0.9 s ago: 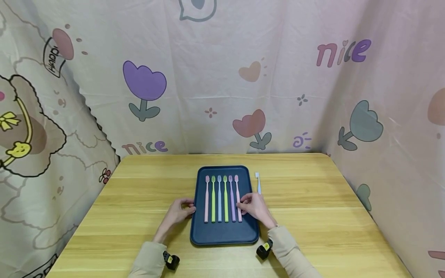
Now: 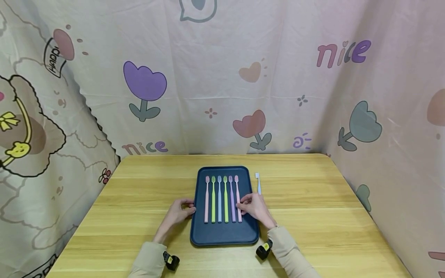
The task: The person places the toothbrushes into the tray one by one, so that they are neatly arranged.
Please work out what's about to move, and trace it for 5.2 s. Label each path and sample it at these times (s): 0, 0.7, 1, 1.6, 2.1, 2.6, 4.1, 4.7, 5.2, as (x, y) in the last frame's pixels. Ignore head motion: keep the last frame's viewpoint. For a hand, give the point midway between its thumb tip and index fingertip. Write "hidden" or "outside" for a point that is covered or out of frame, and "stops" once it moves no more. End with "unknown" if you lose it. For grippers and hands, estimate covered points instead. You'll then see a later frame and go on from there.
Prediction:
light blue toothbrush: (259, 192) (259, 192) (259, 194) (262, 197) (262, 197) (262, 197) (258, 195) (251, 196) (247, 197)
right hand: (234, 206) (257, 194) (256, 196) (258, 199) (258, 200) (259, 201) (253, 199) (247, 200) (243, 200)

